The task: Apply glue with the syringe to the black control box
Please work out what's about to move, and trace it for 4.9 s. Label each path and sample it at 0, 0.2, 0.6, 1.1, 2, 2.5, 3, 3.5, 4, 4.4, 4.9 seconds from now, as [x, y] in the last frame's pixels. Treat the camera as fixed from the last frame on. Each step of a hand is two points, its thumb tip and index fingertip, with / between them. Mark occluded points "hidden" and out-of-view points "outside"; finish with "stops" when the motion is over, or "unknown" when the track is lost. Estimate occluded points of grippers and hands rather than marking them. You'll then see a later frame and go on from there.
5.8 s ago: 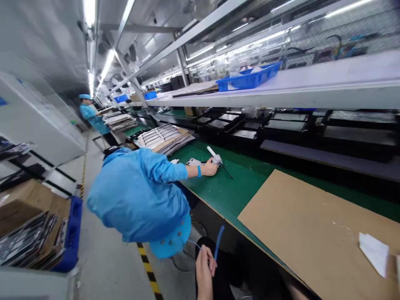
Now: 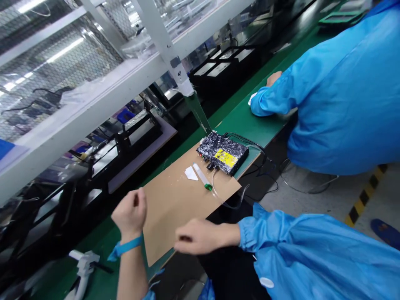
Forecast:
left hand: [132, 186]/[136, 197] [150, 183]/[154, 195] [168, 162]/[174, 173] [166, 189]/[167, 200] [214, 168]/[211, 166] [217, 168]/[214, 168] [218, 168]/[215, 169] [218, 168]/[216, 169] [218, 168]/[216, 168] [197, 180]/[198, 180] [193, 204]/[195, 202]
right hand: [175, 244]/[182, 240] [181, 242]/[191, 237] [192, 272]/[206, 261] unknown

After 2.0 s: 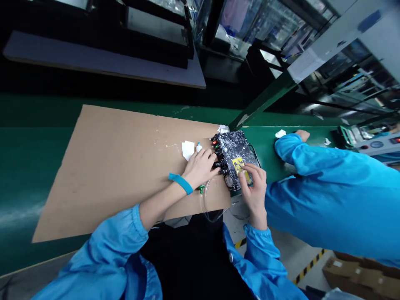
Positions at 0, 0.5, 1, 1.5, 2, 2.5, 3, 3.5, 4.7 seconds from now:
glue syringe with blue tip and green cap: [200, 167] [200, 167] [200, 167] [200, 167] [200, 167] [200, 167] [216, 167] [209, 182] [228, 182]
left hand: [218, 167]/[215, 161] [220, 169]/[215, 165] [220, 169]/[216, 167] [220, 170]/[217, 168] [220, 169]/[216, 167] [194, 166]/[194, 167] [170, 189]/[172, 187] [182, 165]/[184, 160] [117, 217]/[120, 202]
right hand: [240, 174]/[240, 172] [239, 173]/[236, 170] [239, 173]/[237, 170] [239, 173]/[237, 170] [239, 173]/[237, 170] [213, 167]/[206, 162] [208, 158]/[208, 155] [202, 175]/[203, 172] [225, 175]/[222, 167]

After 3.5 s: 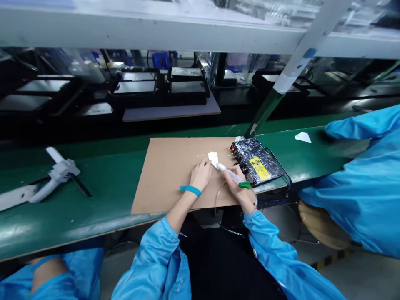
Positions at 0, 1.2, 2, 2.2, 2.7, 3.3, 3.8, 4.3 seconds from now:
glue syringe with blue tip and green cap: [232, 175] [248, 174] [249, 177] [247, 182] [240, 185] [249, 183] stops
left hand: [210, 167]/[212, 164] [172, 201]/[172, 193] [167, 202]/[170, 193] [165, 202]/[169, 193] [178, 189]/[178, 185] [238, 160]/[235, 159] stops
right hand: [225, 170]/[227, 169] [245, 169]/[243, 165] [250, 168]/[244, 165] [243, 175]/[240, 170] [236, 182]/[234, 177] [249, 181]/[250, 176] stops

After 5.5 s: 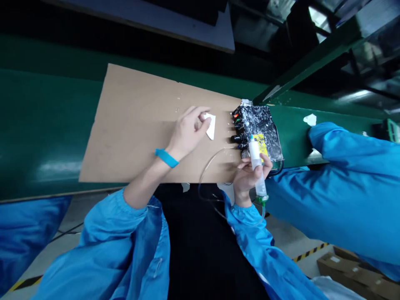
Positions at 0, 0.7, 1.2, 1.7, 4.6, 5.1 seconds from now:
glue syringe with blue tip and green cap: [258, 168] [305, 217] [281, 179] hidden hidden hidden
left hand: [207, 119]/[211, 112] [150, 164]/[153, 155] [148, 165]/[150, 154] [165, 148]/[165, 138] [193, 137]/[199, 133] [192, 138]/[202, 135]
right hand: [260, 166]/[260, 158] [319, 224]/[302, 219] [289, 176]/[285, 162] unknown

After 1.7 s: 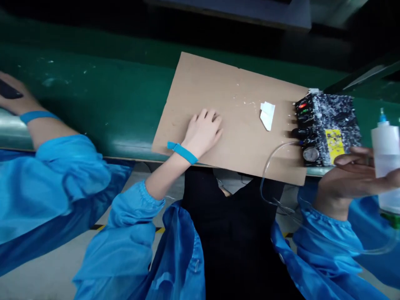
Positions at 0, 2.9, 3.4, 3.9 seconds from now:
left hand: [219, 130]/[218, 121] [246, 123]/[254, 119] [246, 123]/[256, 122] [243, 131]/[257, 122]

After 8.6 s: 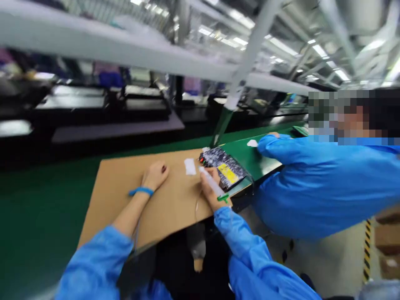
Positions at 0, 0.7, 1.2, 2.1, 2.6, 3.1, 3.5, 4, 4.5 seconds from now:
glue syringe with blue tip and green cap: [213, 184] [213, 183] [205, 185] [208, 188] [213, 188] [213, 192] [213, 193] [216, 194] [215, 195]
left hand: [168, 167]/[164, 172] [150, 185]/[152, 186] [148, 191]/[151, 189] [151, 188]/[146, 187] [140, 196]/[142, 194] [140, 195]/[140, 192] [138, 194]/[138, 191] [143, 197]/[143, 191] [139, 196]/[140, 191]
right hand: [203, 172]/[205, 173] [200, 175]/[204, 175] [191, 178]/[196, 176] [194, 180]/[199, 178] [198, 178]/[202, 177] [197, 182]/[201, 180] [195, 183]/[199, 181] [198, 186]/[202, 182] [197, 186]/[200, 180]

